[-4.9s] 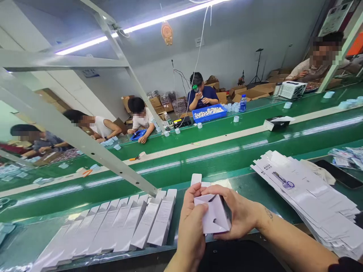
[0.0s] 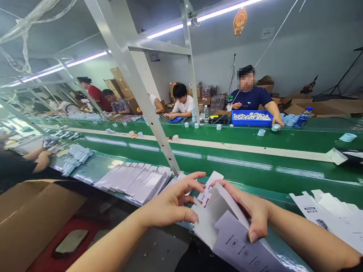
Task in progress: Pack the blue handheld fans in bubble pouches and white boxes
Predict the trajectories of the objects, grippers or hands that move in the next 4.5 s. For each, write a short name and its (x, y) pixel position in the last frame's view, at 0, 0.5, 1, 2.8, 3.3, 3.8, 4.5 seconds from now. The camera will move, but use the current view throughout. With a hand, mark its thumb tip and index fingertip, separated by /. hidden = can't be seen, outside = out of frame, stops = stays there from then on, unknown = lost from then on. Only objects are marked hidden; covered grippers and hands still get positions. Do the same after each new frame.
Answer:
white paper box: (233, 230) (219, 230) (221, 221) hidden hidden (145, 199) (130, 177)
white paper box: hidden (214, 183) (214, 183) hidden hidden (210, 200) (208, 206)
left hand: (206, 236)/(216, 201) (211, 199)/(207, 188) (210, 209)/(218, 198) unknown
right hand: (257, 256)/(209, 190) (232, 262)/(214, 207) (241, 249)/(220, 218) unknown

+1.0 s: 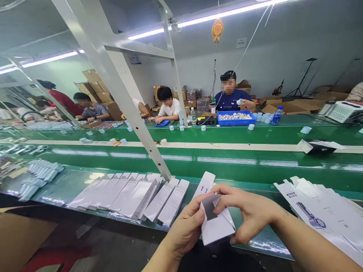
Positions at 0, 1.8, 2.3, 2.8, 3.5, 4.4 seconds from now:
white paper box: (217, 221) hidden hidden (133, 212) (116, 189) (132, 198)
white paper box: (205, 185) hidden hidden (204, 201) (202, 208) (177, 199)

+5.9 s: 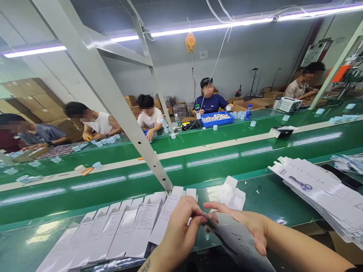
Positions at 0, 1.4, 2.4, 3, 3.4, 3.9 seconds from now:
white paper box: (235, 240) (215, 242) (227, 243) (227, 246) (217, 251) (129, 213)
white paper box: (233, 195) (233, 195) (233, 195) (233, 195) (233, 195) (221, 202)
left hand: (200, 215)/(202, 222) (205, 218)/(204, 206) (226, 232)/(222, 208) (226, 241)/(216, 212) (210, 221)/(217, 219) (121, 234)/(123, 217)
right hand: (264, 256)/(200, 209) outside/(213, 227) (227, 267)/(225, 231) outside/(220, 218) outside/(206, 257) (212, 208)/(214, 196)

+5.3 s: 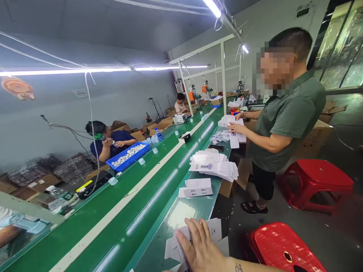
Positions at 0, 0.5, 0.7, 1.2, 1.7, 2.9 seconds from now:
white paper box: (194, 240) (206, 237) (201, 242) (191, 239) (178, 269) outside
right hand: (184, 253)/(178, 234) (181, 264)/(175, 251) (183, 269)/(174, 243) outside/(192, 218) outside/(181, 256) (178, 271)/(160, 241)

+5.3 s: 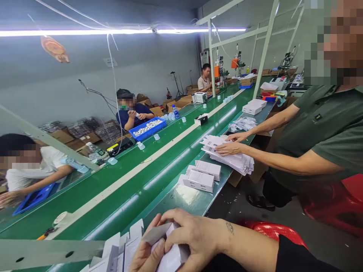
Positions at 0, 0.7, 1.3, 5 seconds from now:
white paper box: (167, 246) outside hidden hidden
left hand: (162, 233)/(158, 217) outside unknown
right hand: outside/(162, 254) outside unknown

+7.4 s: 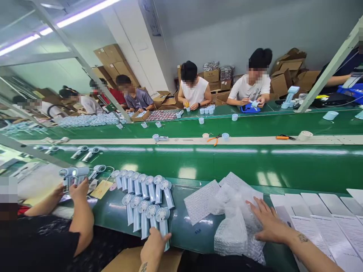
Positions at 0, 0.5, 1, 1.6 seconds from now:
blue handheld fan: (163, 224) (170, 226) (247, 222) (238, 227)
left hand: (168, 227)/(162, 230) (176, 222)/(173, 233) (192, 216)/(200, 209) (224, 213)/(224, 217)
right hand: (260, 233)/(247, 203) (243, 227)/(234, 213) (239, 212)/(238, 215) (242, 227)/(224, 213)

